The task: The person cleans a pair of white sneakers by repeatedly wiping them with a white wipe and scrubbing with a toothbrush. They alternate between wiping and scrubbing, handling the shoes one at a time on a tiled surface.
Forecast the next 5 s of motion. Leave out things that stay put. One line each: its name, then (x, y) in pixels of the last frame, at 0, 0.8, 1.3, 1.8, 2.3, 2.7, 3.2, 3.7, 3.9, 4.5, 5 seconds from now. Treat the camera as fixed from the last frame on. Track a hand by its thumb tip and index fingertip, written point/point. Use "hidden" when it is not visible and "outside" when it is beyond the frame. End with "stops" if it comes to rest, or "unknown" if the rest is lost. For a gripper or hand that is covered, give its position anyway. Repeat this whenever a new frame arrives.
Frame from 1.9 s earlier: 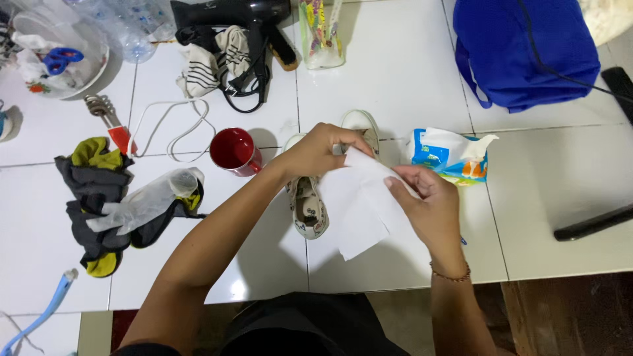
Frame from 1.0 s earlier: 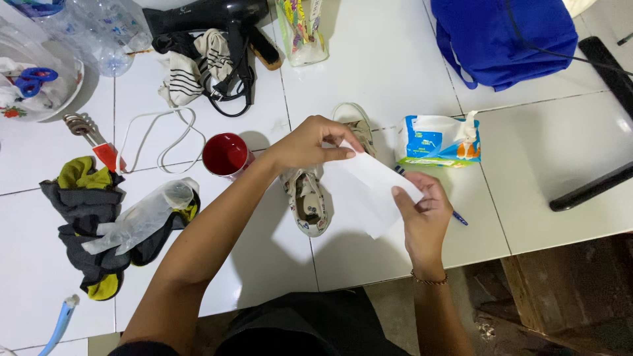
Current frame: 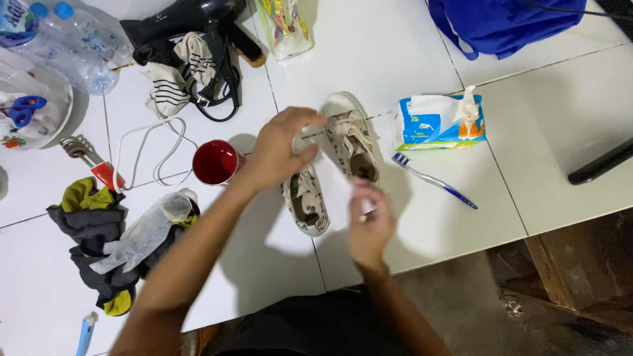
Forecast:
white tissue wipe: (338, 176) (411, 171) (436, 190) (446, 194) (407, 191) (404, 193) (406, 186) (359, 190) (336, 190) (324, 189) (315, 182)
left hand: (316, 148)/(328, 123) (378, 176)/(380, 166) (385, 167)/(400, 153) (380, 171)/(389, 158) (368, 186)/(379, 178) (351, 183)/(358, 174) (367, 176)/(364, 158) (337, 161)/(346, 159) (313, 169)/(317, 166) (302, 172)/(303, 169) (292, 170)/(295, 168)
right hand: (355, 197)/(354, 198) (441, 187)/(454, 149) (486, 170)/(476, 168) (494, 198)/(487, 175) (462, 179)/(470, 179) (459, 182)/(448, 185) (441, 194)/(456, 184) (372, 217)/(373, 215) (346, 221)/(344, 218) (342, 218)/(340, 207) (329, 222)/(321, 219)

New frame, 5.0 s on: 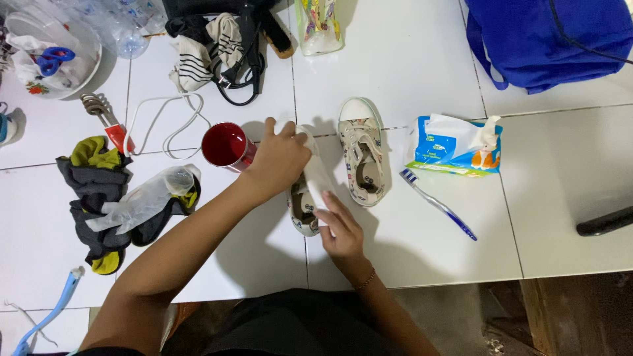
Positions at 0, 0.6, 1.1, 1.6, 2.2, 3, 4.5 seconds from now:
white tissue wipe: (316, 180) (315, 190) (318, 196) (317, 195) (315, 193) (319, 196) (314, 177)
white patterned sneaker: (303, 193) (303, 193) (295, 178) (287, 179) (293, 175) stops
left hand: (296, 164)/(300, 162) (308, 201)/(305, 191) (305, 210)/(305, 202) (316, 215)/(306, 207) (320, 212)/(317, 206) (321, 217)/(319, 213) (311, 229)/(284, 208)
right hand: (324, 223)/(315, 218) (323, 210)/(315, 194) (298, 172)/(301, 178) (308, 178)/(301, 189) (323, 180)/(313, 186) (318, 177)/(309, 182) (333, 210)/(325, 217)

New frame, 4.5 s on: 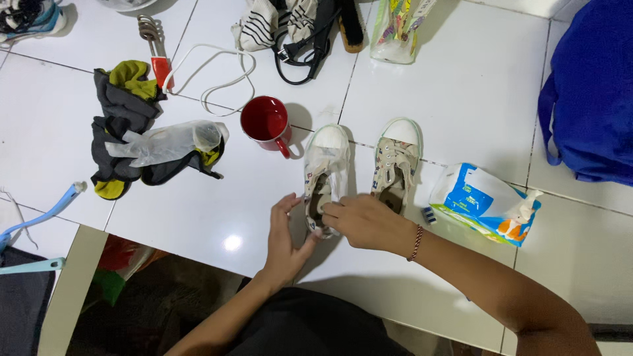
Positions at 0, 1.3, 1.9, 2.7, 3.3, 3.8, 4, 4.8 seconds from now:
white tissue wipe: (337, 183) (338, 193) (313, 211) (303, 194) (294, 188) (287, 190) (282, 185) (220, 141)
white patterned sneaker: (325, 181) (325, 183) (305, 197) (296, 179) (291, 176) (283, 179) (278, 176) (210, 129)
blue and white toothbrush: (432, 220) (446, 243) (411, 226) (338, 192) (340, 208) (345, 195) (340, 191) (287, 129)
left hand: (320, 235)/(301, 205) (331, 246)/(316, 226) (297, 255)/(287, 232) (277, 251)/(261, 234) (281, 255)/(250, 232) (274, 259)/(248, 238) (271, 257)/(247, 233) (232, 211)/(196, 199)
right hand: (346, 224)/(335, 227) (451, 262)/(458, 259) (274, 139)/(278, 118) (351, 214)/(352, 203) (337, 229)/(339, 217) (338, 220)/(346, 211) (340, 212)/(343, 206) (295, 146)/(293, 133)

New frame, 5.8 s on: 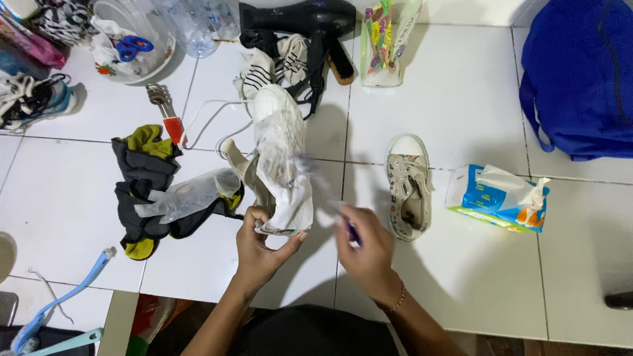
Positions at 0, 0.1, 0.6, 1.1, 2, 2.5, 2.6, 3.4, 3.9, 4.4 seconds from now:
white tissue wipe: (286, 176) (286, 177) (281, 181) (274, 173) (244, 160) (259, 151) (261, 149) (253, 146) (256, 152) (251, 153)
white patterned sneaker: (278, 161) (278, 162) (275, 167) (268, 164) (233, 156) (250, 148) (252, 147) (247, 144) (250, 145) (244, 145)
blue and white toothbrush: (331, 203) (328, 196) (321, 203) (335, 216) (314, 201) (302, 192) (305, 187) (297, 228) (317, 201) (319, 209)
left hand: (303, 238)/(268, 232) (302, 239)/(269, 231) (301, 245)/(270, 237) (299, 239)/(265, 234) (275, 224)/(237, 219) (286, 213)/(252, 208) (289, 214)/(250, 207) (289, 210)/(253, 202) (291, 215)/(253, 213) (288, 217)/(253, 212)
right hand: (340, 224)/(339, 210) (338, 220)/(337, 207) (326, 232)/(326, 219) (343, 247)/(346, 234) (301, 176)/(301, 179) (322, 210)/(313, 202) (325, 206)/(317, 198) (306, 245)/(302, 231) (325, 234)/(327, 221) (330, 239)/(326, 226)

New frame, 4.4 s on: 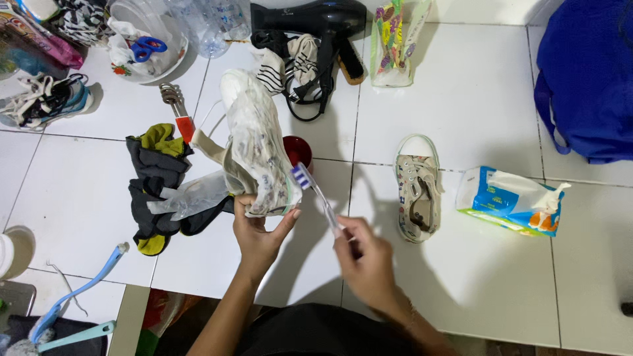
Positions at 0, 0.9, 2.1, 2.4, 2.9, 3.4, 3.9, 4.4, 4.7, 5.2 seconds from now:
white tissue wipe: (261, 153) (263, 149) (273, 124) (275, 121) (284, 128) (281, 159) (243, 162) (266, 164) (275, 161) (288, 161)
white patterned sneaker: (254, 145) (258, 143) (265, 138) (272, 134) (279, 142) (266, 154) (225, 162) (247, 159) (256, 159) (267, 154)
blue and white toothbrush: (327, 210) (319, 227) (299, 188) (306, 184) (317, 170) (350, 148) (295, 157) (289, 167) (291, 166) (306, 162)
left hand: (297, 218)/(262, 212) (295, 217)/(261, 206) (256, 215)/(263, 207) (262, 208)/(269, 207) (269, 221)/(277, 204) (277, 227)/(266, 205) (247, 229)/(233, 201) (262, 224)/(255, 193) (270, 225)/(265, 194) (282, 222)/(276, 196)
right hand: (338, 241)/(335, 227) (332, 255)/(333, 240) (322, 199)/(313, 190) (333, 193)/(322, 189) (353, 181)/(346, 186) (387, 155)/(370, 156) (308, 170)/(311, 170) (300, 179)/(289, 174) (299, 179)/(289, 176) (312, 174)/(307, 171)

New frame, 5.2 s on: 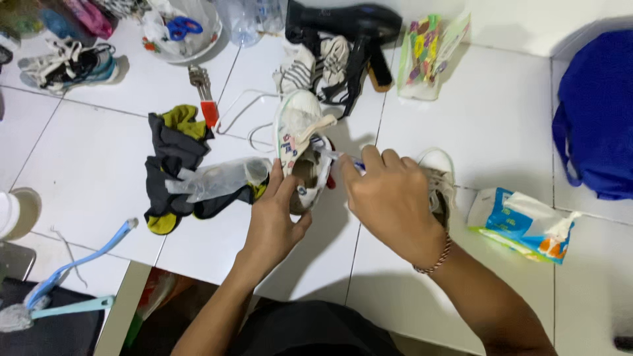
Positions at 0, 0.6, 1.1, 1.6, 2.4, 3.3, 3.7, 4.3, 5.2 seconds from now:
white tissue wipe: (322, 158) (330, 160) (334, 158) (390, 194) (391, 206) stops
white patterned sneaker: (302, 149) (308, 150) (314, 147) (378, 192) (379, 201) stops
blue and white toothbrush: (349, 161) (357, 167) (366, 157) (497, 269) (478, 276) (478, 283) stops
left hand: (309, 217)/(307, 191) (314, 219)/(314, 192) (320, 218)/(316, 191) (379, 262)/(363, 240) (368, 219)/(371, 216) (342, 220)/(345, 214) (384, 217)/(384, 186) (363, 210)/(381, 197) (382, 218)/(379, 197)
right hand: (354, 173)/(349, 170) (375, 186)/(364, 178) (384, 181)/(381, 172) (494, 297)/(505, 291) (478, 301)/(486, 294) (545, 217)/(560, 194) (546, 215)/(551, 207) (550, 222)/(553, 213) (549, 237)/(564, 209)

